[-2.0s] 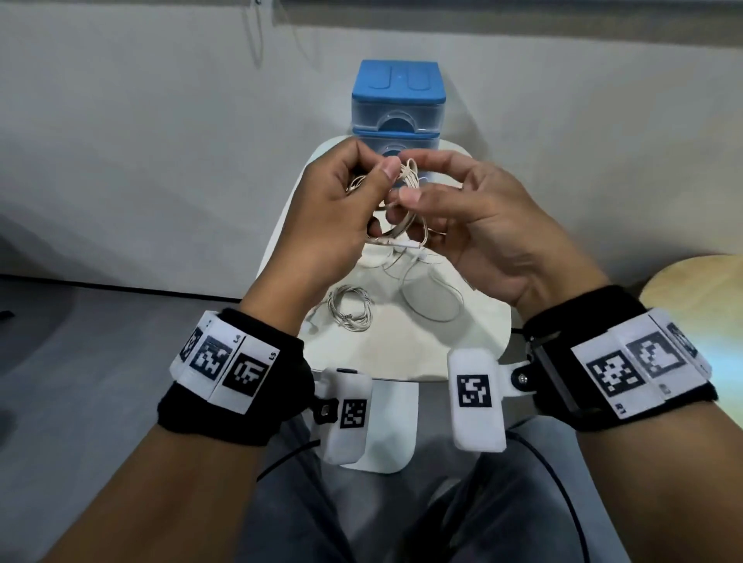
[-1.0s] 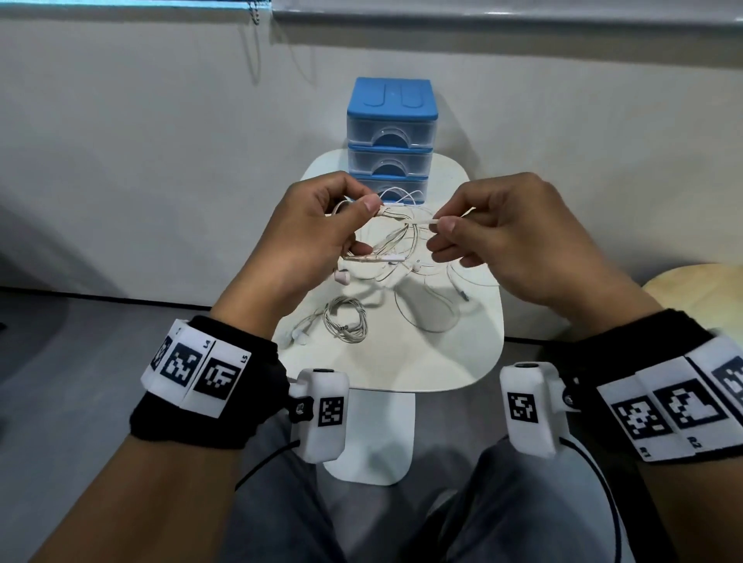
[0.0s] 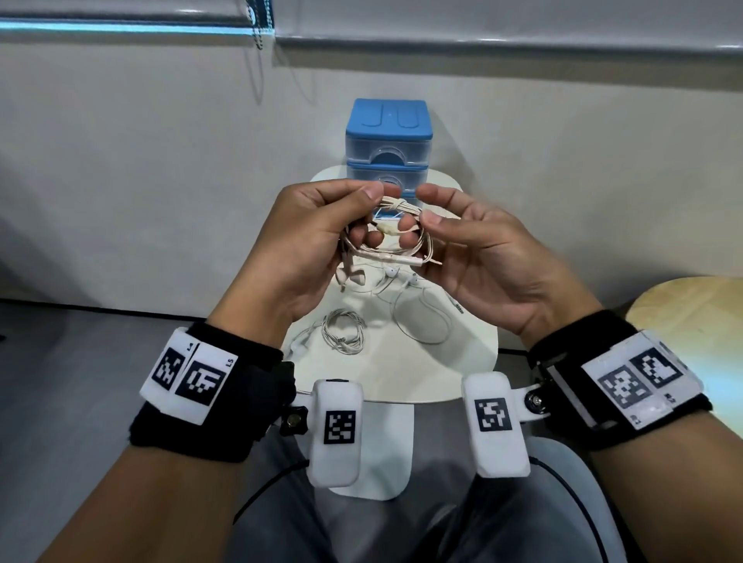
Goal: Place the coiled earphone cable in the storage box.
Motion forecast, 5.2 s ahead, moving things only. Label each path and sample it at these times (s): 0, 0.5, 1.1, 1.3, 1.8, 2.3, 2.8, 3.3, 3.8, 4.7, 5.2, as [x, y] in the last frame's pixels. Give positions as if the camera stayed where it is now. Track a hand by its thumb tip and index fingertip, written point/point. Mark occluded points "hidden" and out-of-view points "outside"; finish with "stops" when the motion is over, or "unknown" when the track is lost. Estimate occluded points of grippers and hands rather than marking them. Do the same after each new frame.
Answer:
beige-white wired earphones: [389, 232] [392, 248] [368, 218] [365, 229] [344, 246] [315, 296] stops
white wired earphones: [421, 309] [421, 309] [421, 309] [421, 309] [421, 309] [421, 309] [421, 309] [421, 309] [419, 251] [398, 157] [341, 183]
left hand: [377, 197]/[392, 196] [395, 230]/[402, 231] [352, 184]/[363, 187] [355, 195]/[366, 199] [327, 229]/[347, 225] [301, 277]/[304, 281] [296, 283]/[295, 279] [396, 262]/[380, 264] [399, 161]/[393, 193] outside outside
right hand: [424, 220]/[416, 191] [410, 271]/[420, 230] [407, 251]/[383, 229] [386, 243]/[386, 242] [371, 250]/[367, 241] [347, 284]/[342, 272] [346, 260]/[346, 265] [446, 269]/[451, 256] [465, 270]/[466, 273] [425, 295]/[411, 295] [491, 161]/[473, 135]

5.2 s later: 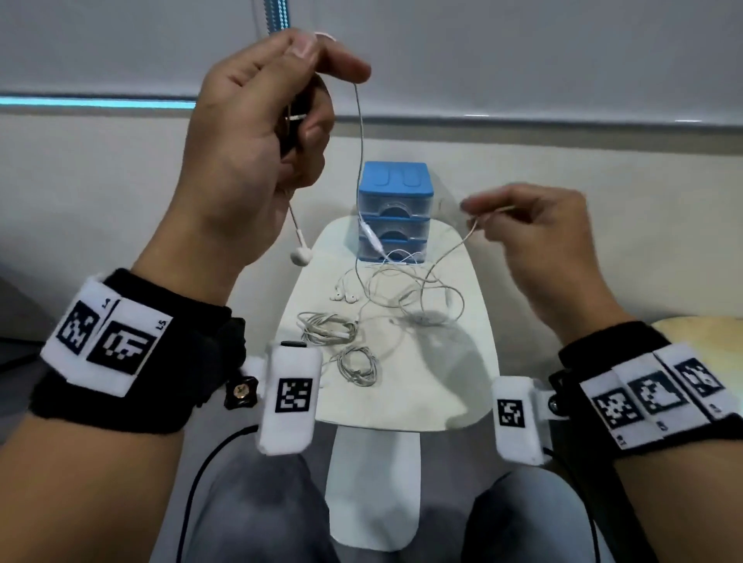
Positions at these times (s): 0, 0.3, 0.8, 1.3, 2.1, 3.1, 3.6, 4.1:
white wired earphones: [377, 244] [411, 227] [416, 233] [434, 213] [461, 181] [445, 163] [418, 166] [345, 255]
left hand: [306, 57]/[353, 81] [355, 221]/[352, 251] [423, 333]/[423, 336] [356, 177]/[355, 211] [403, 184]/[391, 222] [397, 139]/[429, 158] [383, 175]/[412, 190] [335, 178]/[360, 184]
right hand: [483, 218]/[467, 199] [517, 151]/[512, 126] [493, 169]/[476, 134] [578, 290]/[570, 269] [574, 179]/[563, 189] [462, 190]/[439, 224] [466, 195]/[448, 221] [384, 302]/[383, 330]

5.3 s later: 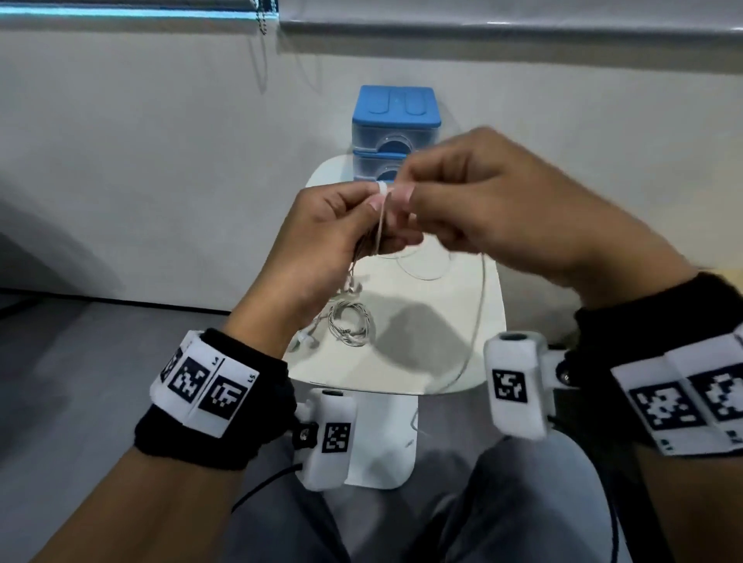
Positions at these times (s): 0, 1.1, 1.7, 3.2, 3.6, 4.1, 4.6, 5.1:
white wired earphones: [381, 209] [384, 189] [385, 169] [383, 234] [381, 257] [402, 276] [395, 283] [404, 282]
left hand: [376, 203]/[401, 208] [384, 169]/[402, 157] [382, 144]/[418, 142] [384, 188]/[406, 249] [401, 214]/[416, 264] [396, 256]/[405, 252] [389, 255]/[397, 253] [393, 252]/[409, 254]
right hand: [403, 190]/[404, 225] [396, 247]/[409, 291] [440, 201]/[440, 236] [398, 218]/[423, 204] [398, 226]/[429, 260] [413, 243]/[442, 285] [417, 287]/[425, 288] [411, 273]/[411, 268]

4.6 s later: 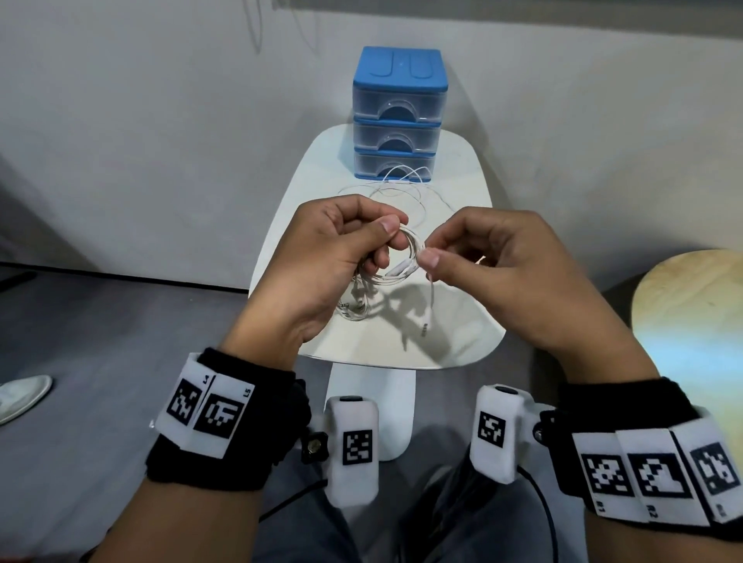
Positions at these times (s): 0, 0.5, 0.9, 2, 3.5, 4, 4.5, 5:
white wired earphones: [396, 255] [405, 254] [411, 249] [396, 254] [431, 216] [423, 224] [422, 227] [406, 222]
left hand: [390, 226]/[399, 224] [395, 222]/[411, 225] [403, 218]/[415, 220] [408, 242]/[410, 241] [425, 241]/[430, 193] [414, 243]/[428, 193] [417, 200]/[425, 206] [416, 200]/[414, 199]
right hand: [420, 259]/[428, 260] [413, 245]/[413, 240] [418, 239]/[432, 195] [449, 245]/[440, 246] [455, 198]/[479, 175] [456, 211]/[471, 194] [433, 233]/[441, 205] [453, 240]/[438, 205]

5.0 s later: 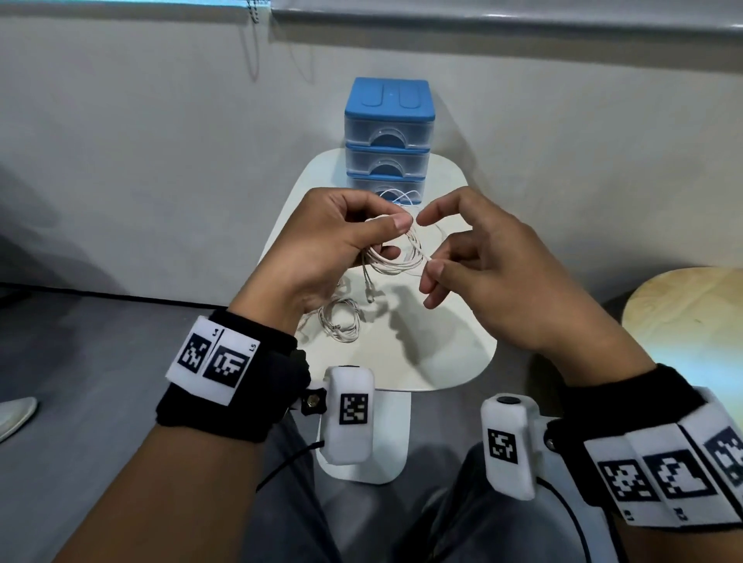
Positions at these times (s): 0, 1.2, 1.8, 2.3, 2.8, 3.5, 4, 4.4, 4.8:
white wired earphones: [395, 247] [409, 317] stops
thin white wired earphones: [401, 199] [401, 199] [401, 199] [401, 199] [460, 78] [482, 31] outside [426, 12] [441, 38]
left hand: [404, 226]/[402, 225] [410, 297]/[413, 283] [393, 275]/[396, 268] [375, 263]/[378, 256] [421, 137]/[405, 157] outside/[329, 14] outside outside outside
right hand: [440, 264]/[425, 231] [428, 309]/[434, 311] [431, 271]/[444, 286] [443, 249]/[453, 246] [466, 114]/[461, 103] [572, 180]/[569, 173] [549, 141]/[532, 150] [460, 254]/[462, 240] [478, 251]/[483, 263]

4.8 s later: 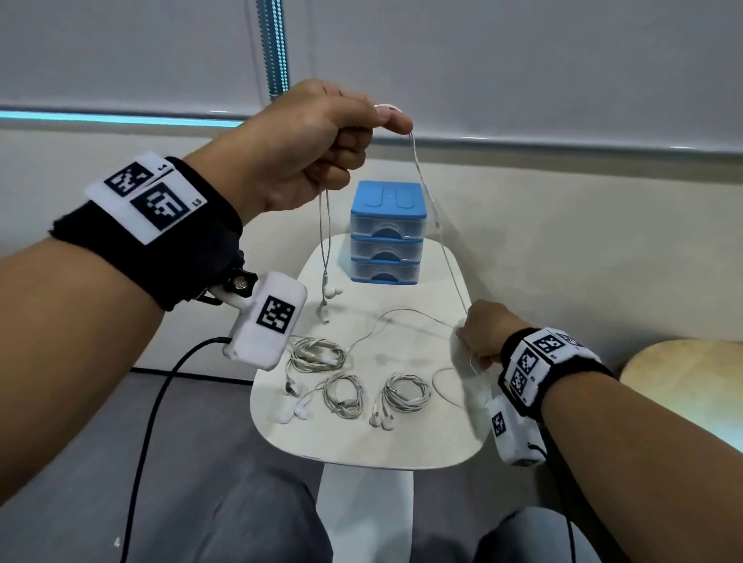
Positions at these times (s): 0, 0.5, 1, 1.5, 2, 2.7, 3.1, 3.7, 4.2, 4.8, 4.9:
thin white wired earphones: [425, 192] [522, 193] [475, 139] [425, 223] [340, 275] [387, 301] [376, 292] [407, 277] [395, 293] [408, 283] [413, 286]
left hand: [381, 116]/[403, 132] [440, 112]/[473, 111] [456, 137]/[498, 151] [370, 231]/[394, 253] [334, 222]/[353, 226] [388, 285]/[417, 297] [379, 275]/[392, 265] [394, 271]/[409, 301] [391, 280]/[414, 293] [401, 269]/[431, 276] [395, 269]/[437, 278]
right hand: [470, 328]/[476, 340] [579, 335]/[576, 343] [470, 202]/[455, 197] [510, 221]/[509, 239] [377, 358]/[387, 382] [418, 275]/[426, 297] [389, 331]/[400, 361] [428, 265]/[432, 282] [415, 269]/[418, 295] [440, 253]/[444, 286] [452, 230]/[457, 263]

